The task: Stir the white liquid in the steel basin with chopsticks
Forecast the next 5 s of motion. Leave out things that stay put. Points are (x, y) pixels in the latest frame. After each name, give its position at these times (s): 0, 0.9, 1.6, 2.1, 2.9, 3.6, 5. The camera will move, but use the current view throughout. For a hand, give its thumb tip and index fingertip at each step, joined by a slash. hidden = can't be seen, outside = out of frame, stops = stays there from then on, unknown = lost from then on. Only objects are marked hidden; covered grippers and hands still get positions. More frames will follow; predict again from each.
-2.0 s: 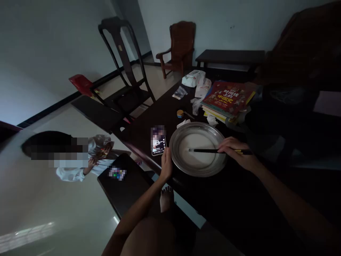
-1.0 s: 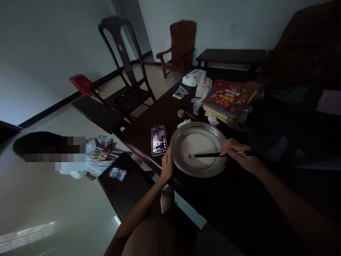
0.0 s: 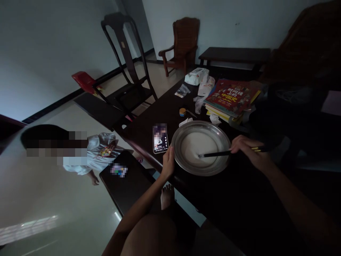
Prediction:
pair of black chopsticks with gold bands: (231, 152) (225, 149) (221, 149) (235, 148) (234, 152) (235, 152) (236, 150)
right hand: (235, 143)/(229, 154) (229, 148)/(225, 153) (227, 148)/(223, 152) (236, 143)/(230, 152) stops

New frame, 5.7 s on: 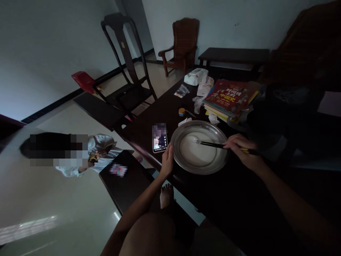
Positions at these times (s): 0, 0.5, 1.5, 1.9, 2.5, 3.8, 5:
pair of black chopsticks with gold bands: (226, 146) (226, 155) (231, 145) (230, 147) (224, 146) (225, 154) (224, 147)
right hand: (229, 145)/(224, 151) (228, 146)/(225, 156) (234, 140)/(230, 149) (231, 142)/(227, 150) (227, 145)/(223, 149) stops

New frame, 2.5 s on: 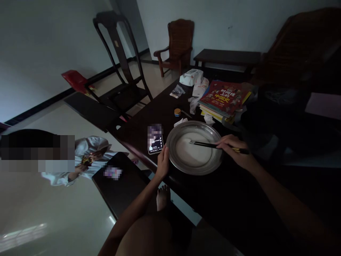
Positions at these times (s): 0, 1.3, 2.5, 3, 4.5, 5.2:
pair of black chopsticks with gold bands: (219, 146) (220, 155) (219, 148) (228, 152) (218, 155) (218, 153)

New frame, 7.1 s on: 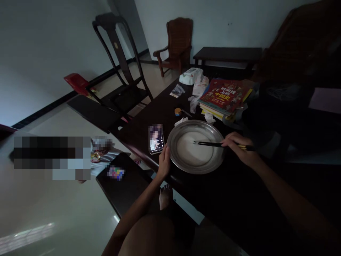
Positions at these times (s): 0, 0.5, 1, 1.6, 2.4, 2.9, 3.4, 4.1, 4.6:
pair of black chopsticks with gold bands: (223, 145) (224, 151) (219, 148) (221, 151) (217, 150) (225, 146) (219, 152) (220, 151) (222, 146)
right hand: (225, 142)/(222, 148) (224, 145)/(220, 153) (222, 146)/(219, 151) (222, 146)/(220, 153) (221, 147)/(218, 152) (225, 142)/(221, 149) (221, 147)/(219, 153) (222, 146)/(219, 152) (223, 143)/(220, 149)

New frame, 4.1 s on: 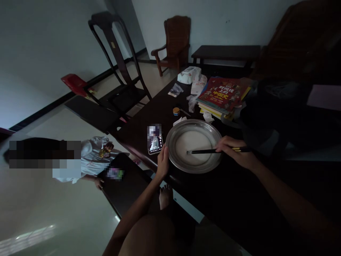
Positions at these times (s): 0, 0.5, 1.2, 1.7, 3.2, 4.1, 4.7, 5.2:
pair of black chopsticks with gold bands: (218, 151) (221, 145) (221, 145) (222, 150) (214, 149) (224, 150) (224, 145) (219, 151)
left hand: (167, 146)/(170, 141) (167, 146)/(170, 141) (167, 146)/(170, 141) (167, 146)/(170, 142) (164, 148)/(168, 148) (166, 148)/(169, 148) (166, 145)/(166, 147) (166, 142)/(168, 144)

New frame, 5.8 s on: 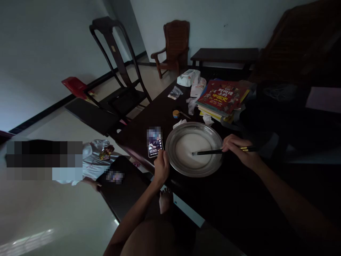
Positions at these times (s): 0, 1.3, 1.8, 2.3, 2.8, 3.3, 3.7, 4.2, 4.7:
left hand: (166, 152)/(166, 158) (167, 154)/(171, 146) stops

